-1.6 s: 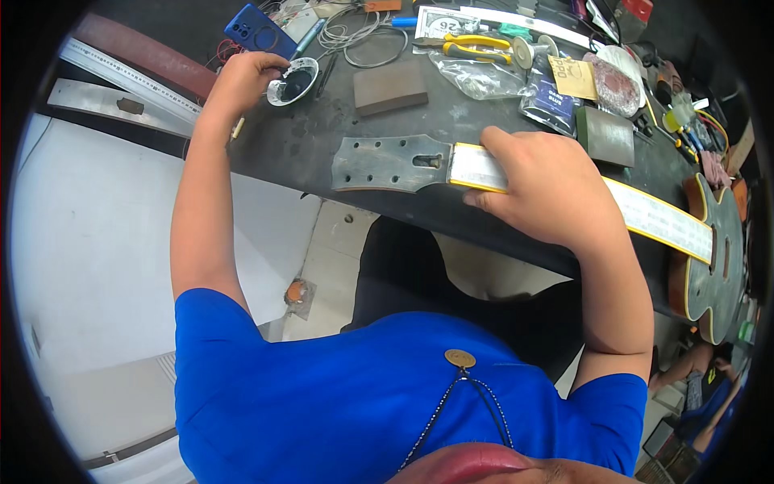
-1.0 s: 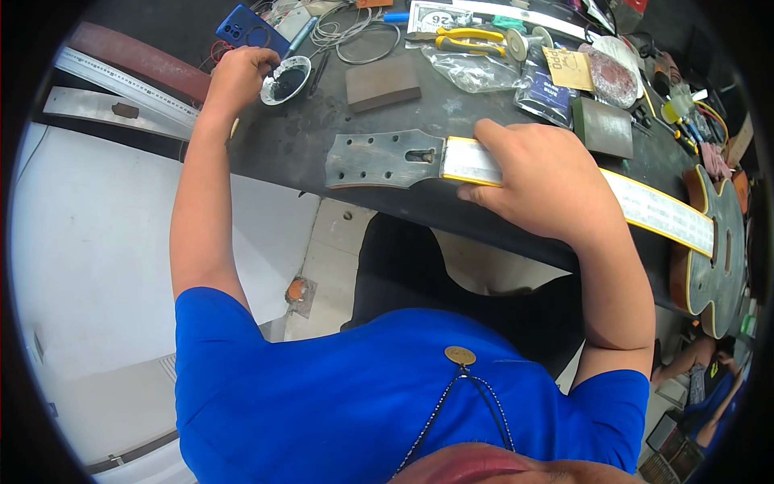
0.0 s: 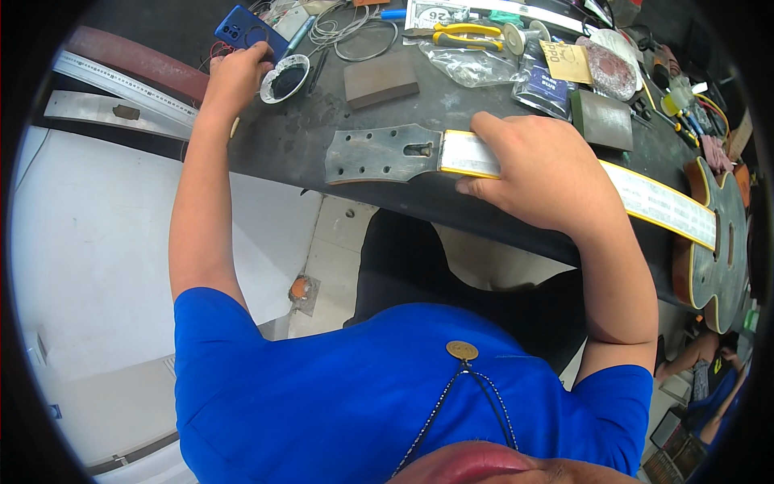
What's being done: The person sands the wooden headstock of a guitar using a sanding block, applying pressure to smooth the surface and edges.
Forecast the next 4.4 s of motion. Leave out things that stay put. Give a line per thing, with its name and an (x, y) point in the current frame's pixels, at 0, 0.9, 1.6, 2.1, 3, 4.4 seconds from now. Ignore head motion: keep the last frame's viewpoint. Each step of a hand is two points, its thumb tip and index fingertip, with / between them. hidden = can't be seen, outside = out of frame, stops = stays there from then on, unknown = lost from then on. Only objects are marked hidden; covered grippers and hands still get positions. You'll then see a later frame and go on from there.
guitar with masked fretboard: (577, 180) (575, 179) (576, 179) (568, 172) (564, 173) (560, 171)
small dark-stained applicator pad: (269, 64) (271, 71) (259, 67) (333, 132) (333, 146) (337, 175)
left hand: (267, 62)/(266, 53) (267, 65)/(270, 57) (261, 68)/(260, 55) (328, 141)/(333, 122) (323, 152)/(331, 138) (329, 182)/(335, 168)

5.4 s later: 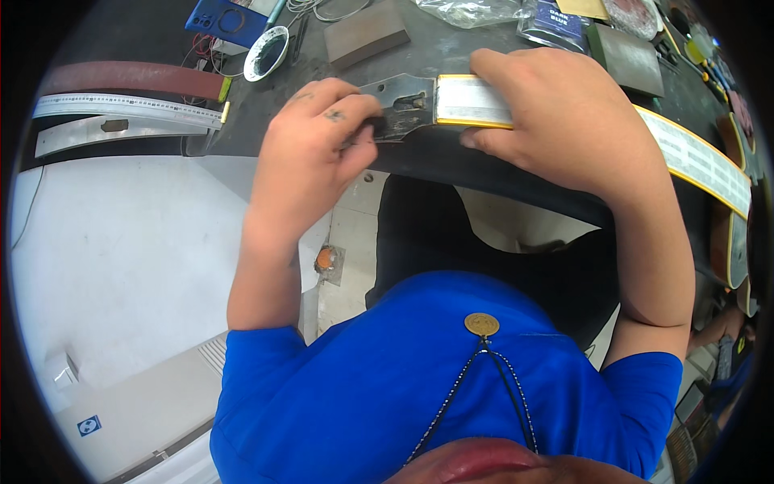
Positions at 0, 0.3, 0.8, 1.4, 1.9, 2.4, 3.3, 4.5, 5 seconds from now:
small dark-stained applicator pad: (376, 125) (428, 116) (341, 143) (342, 128) (331, 116) (426, 94) (410, 84) (379, 98) (325, 110)
left hand: (369, 131)/(379, 111) (401, 125)/(421, 106) (327, 151)/(336, 134) (333, 135)/(340, 117) (322, 124)/(324, 107) (404, 97)/(423, 79) (401, 89)/(417, 74) (355, 99)/(370, 79) (310, 113)/(323, 96)

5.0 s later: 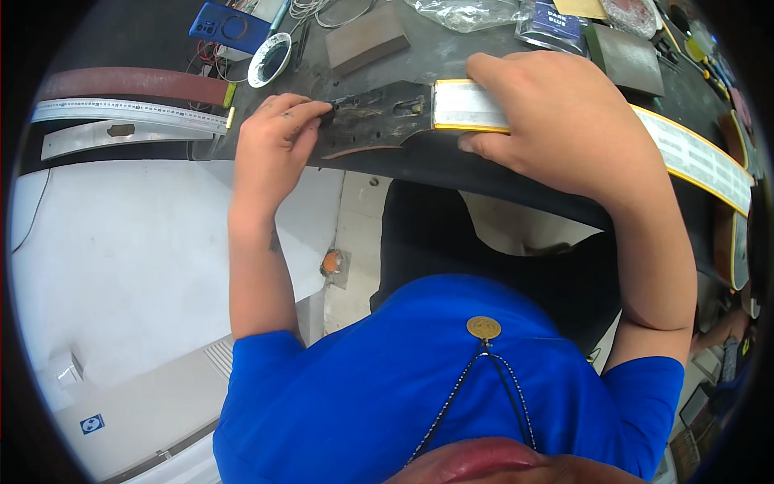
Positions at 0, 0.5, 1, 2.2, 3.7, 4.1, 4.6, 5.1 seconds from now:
small dark-stained applicator pad: (328, 115) (322, 109) (378, 94) (317, 121) (323, 153) (389, 134) (425, 117) (419, 119)
left hand: (313, 118)/(326, 101) (311, 111)/(318, 96) (362, 98)/(373, 80) (309, 123)/(314, 109) (316, 156)/(320, 144) (373, 134)/(385, 119) (402, 114)/(421, 102) (391, 118)/(408, 105)

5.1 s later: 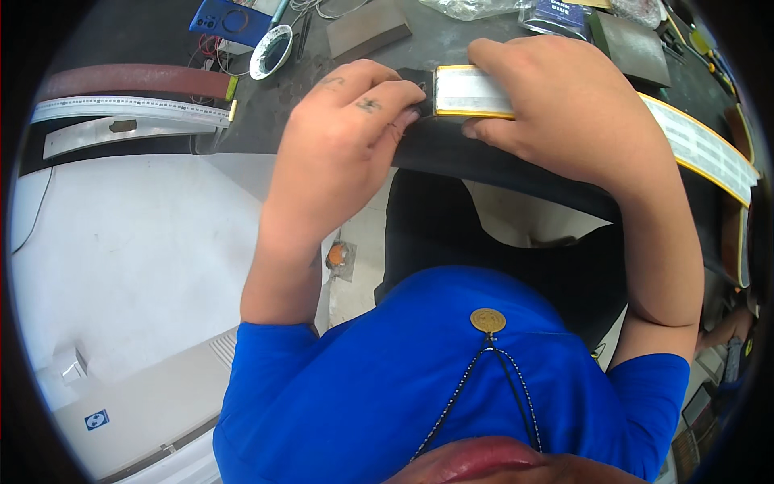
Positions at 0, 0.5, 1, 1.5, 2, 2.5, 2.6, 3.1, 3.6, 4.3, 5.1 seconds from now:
guitar with masked fretboard: (588, 105) (588, 104) (588, 104) (589, 104) (588, 104) (587, 103) (587, 103) (585, 107) (586, 106) (587, 107) (641, 127)
small dark-stained applicator pad: (421, 106) (368, 114) (327, 123) (392, 87) (432, 72) (375, 76) (363, 80) (366, 80) (334, 103) (328, 115) (283, 22)
left hand: (392, 106)/(409, 93) (352, 119)/(365, 101) (319, 128)/(323, 115) (375, 90)/(385, 75) (416, 74)/(429, 60) (367, 78)/(372, 67) (355, 83)/(360, 72) (355, 85)/(366, 69) (324, 110)/(330, 92) (320, 127)/(318, 111) (286, 34)/(281, 17)

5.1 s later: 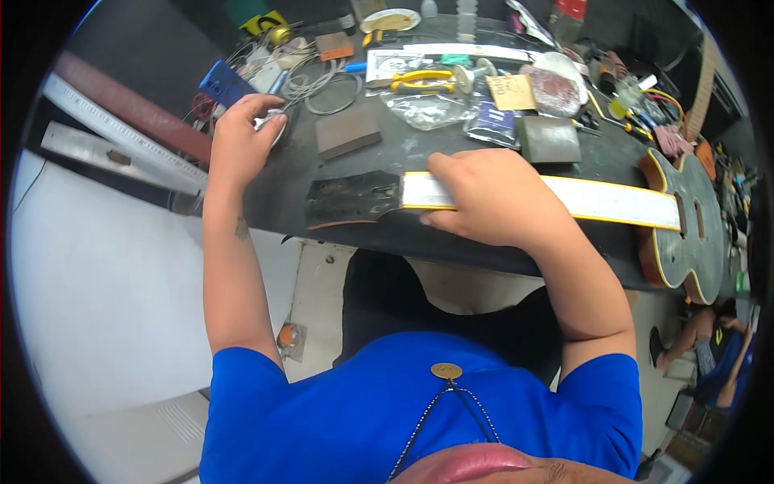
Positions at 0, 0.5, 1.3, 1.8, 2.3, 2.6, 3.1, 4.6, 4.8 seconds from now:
guitar with masked fretboard: (550, 197) (556, 197) (518, 192) (508, 191) stops
small white-blue cloth wad: hidden (402, 54) (299, 211) (306, 215) (316, 211) (357, 206) (344, 188) (383, 195) (388, 192)
left hand: (279, 123)/(276, 105) (398, 63)/(396, 52) (284, 212)/(292, 201) (302, 225)/(307, 210) (311, 218)/(311, 205) (348, 215)/(351, 201) (328, 202)/(330, 184) (371, 205)/(378, 184) (375, 204)/(385, 185)

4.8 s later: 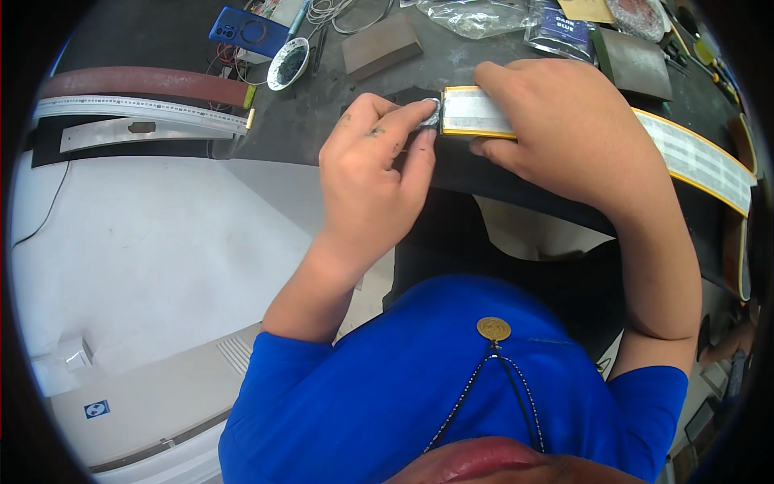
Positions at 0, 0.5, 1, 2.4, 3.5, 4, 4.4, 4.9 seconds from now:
small white-blue cloth wad: (432, 114) (415, 91) (398, 89) (337, 104) (341, 122) (340, 157) (350, 149) (349, 114)
left hand: (416, 129)/(427, 104) (409, 96)/(418, 80) (392, 99)/(400, 85) (330, 111)/(334, 99) (331, 134)/(337, 117) (325, 159)/(334, 145) (333, 156)/(344, 138) (340, 130)/(349, 114)

